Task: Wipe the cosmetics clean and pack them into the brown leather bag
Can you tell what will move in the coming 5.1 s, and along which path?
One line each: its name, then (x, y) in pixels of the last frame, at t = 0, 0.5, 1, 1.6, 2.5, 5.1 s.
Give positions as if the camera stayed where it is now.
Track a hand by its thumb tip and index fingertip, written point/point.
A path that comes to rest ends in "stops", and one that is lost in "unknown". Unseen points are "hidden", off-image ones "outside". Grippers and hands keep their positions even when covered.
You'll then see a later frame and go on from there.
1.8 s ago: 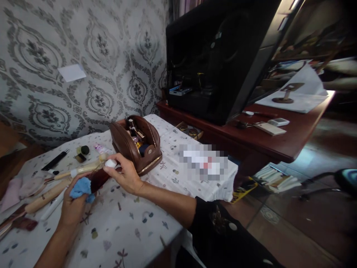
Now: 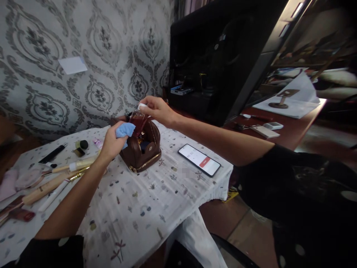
blue cleaning cloth: (126, 130) (132, 134) (130, 141) (128, 144) (130, 150) (100, 176)
dark red bottle with white cap: (139, 120) (142, 122) (137, 126) (140, 126) (147, 135) (145, 138)
left hand: (128, 136)/(131, 128) (128, 139)/(131, 127) (125, 146)/(137, 141) (122, 148)/(136, 138) (121, 153)/(138, 140) (94, 185)/(100, 165)

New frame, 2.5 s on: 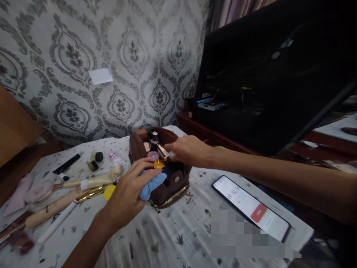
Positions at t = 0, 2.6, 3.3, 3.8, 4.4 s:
blue cleaning cloth: (153, 185) (110, 208) (85, 197) (84, 203) (110, 221)
left hand: (141, 187)/(166, 172) (101, 218)/(111, 192) (78, 211)/(82, 183) (75, 214)/(88, 193) (103, 226)/(117, 207)

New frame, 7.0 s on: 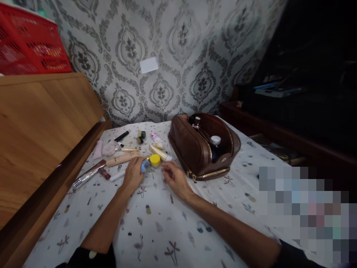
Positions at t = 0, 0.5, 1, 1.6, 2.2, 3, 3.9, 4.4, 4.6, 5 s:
blue cleaning cloth: (144, 166) (145, 166) (138, 162) (152, 175) (147, 171) (156, 174) (154, 176) (157, 175) (150, 173) (150, 171)
shiny gold cosmetic tube: (147, 159) (147, 157) (145, 157) (167, 163) (165, 164) hidden (161, 160) (168, 163) (163, 169) (163, 164)
left hand: (139, 170)/(146, 161) (139, 171)/(146, 161) (135, 164)/(142, 155) (151, 172)/(155, 162) (149, 163)/(146, 170) (162, 171)/(162, 170) (154, 164)/(158, 170) (161, 168)/(163, 168) (154, 163)/(155, 170) (152, 162)/(154, 166)
right hand: (163, 172)/(159, 167) (167, 171)/(165, 157) (162, 174)/(159, 164) (159, 184)/(160, 180) (156, 188)/(156, 183) (158, 179)/(159, 178) (160, 173)/(161, 170) (167, 166)/(165, 164) (165, 167)/(165, 168) (168, 165)/(164, 159)

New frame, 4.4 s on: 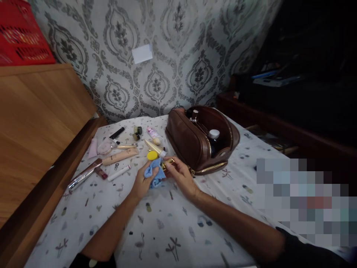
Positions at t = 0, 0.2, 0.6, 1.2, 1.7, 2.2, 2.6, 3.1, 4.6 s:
blue cleaning cloth: (156, 173) (148, 171) (148, 169) (156, 176) (153, 179) (151, 174) (153, 179) (152, 176) (204, 160)
shiny gold cosmetic tube: (167, 164) (161, 169) (162, 164) (164, 171) (158, 166) (159, 170) (159, 172) (161, 179) (228, 137)
left hand: (159, 166)/(161, 165) (152, 161)/(153, 167) (149, 160)/(151, 163) (163, 177)/(161, 172) (157, 168)/(157, 177) (155, 166)/(155, 168) (160, 173)/(158, 175) (159, 166)/(154, 176) (209, 169)/(223, 164)
right hand: (165, 163)/(163, 162) (164, 164)/(163, 165) (166, 163)/(162, 156) (161, 168)/(166, 171) (161, 169)/(159, 171) (156, 176)/(155, 173) (157, 181)/(159, 181) (159, 184)/(157, 181) (224, 137)/(221, 131)

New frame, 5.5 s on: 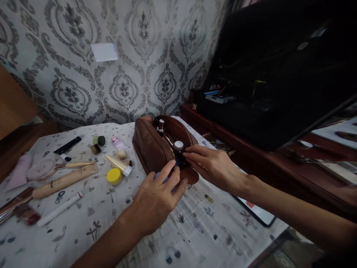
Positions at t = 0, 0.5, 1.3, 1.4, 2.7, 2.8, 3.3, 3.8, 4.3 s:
shiny gold cosmetic tube: (185, 159) (185, 158) (186, 161) (186, 161) (186, 160) (188, 157) (183, 159) (193, 153) hidden
left hand: (176, 188)/(184, 178) (173, 189)/(184, 179) (175, 188)/(183, 178) (174, 188)/(183, 178) (171, 190)/(183, 178) (171, 190)/(183, 178) (170, 188)/(179, 180) (171, 187)/(178, 182) (172, 187)/(176, 183)
right hand: (189, 159)/(185, 160) (192, 185)/(191, 180) (193, 158)/(190, 160) (193, 158)/(190, 160) (188, 154)/(188, 157) (188, 151)/(188, 155) (184, 154)/(183, 156) (194, 146)/(193, 150) (191, 149)/(187, 151)

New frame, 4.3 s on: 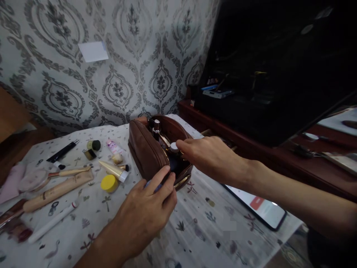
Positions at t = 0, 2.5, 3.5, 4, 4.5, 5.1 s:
blue cleaning cloth: (158, 186) (104, 148) (101, 144) (103, 241) (116, 231) (85, 202)
pink and white floral tube: (114, 147) (114, 147) (111, 152) (104, 198) (91, 214) (97, 229)
left hand: (167, 196)/(172, 190) (102, 143)/(109, 135) (106, 144)/(103, 146) (117, 236)/(125, 224) (122, 246)/(120, 208) (89, 202)/(88, 209)
right hand: (187, 151)/(182, 153) (176, 194)/(157, 201) (107, 208)/(102, 196) (111, 200)/(107, 203) (107, 233)/(113, 224) (101, 244)/(94, 228)

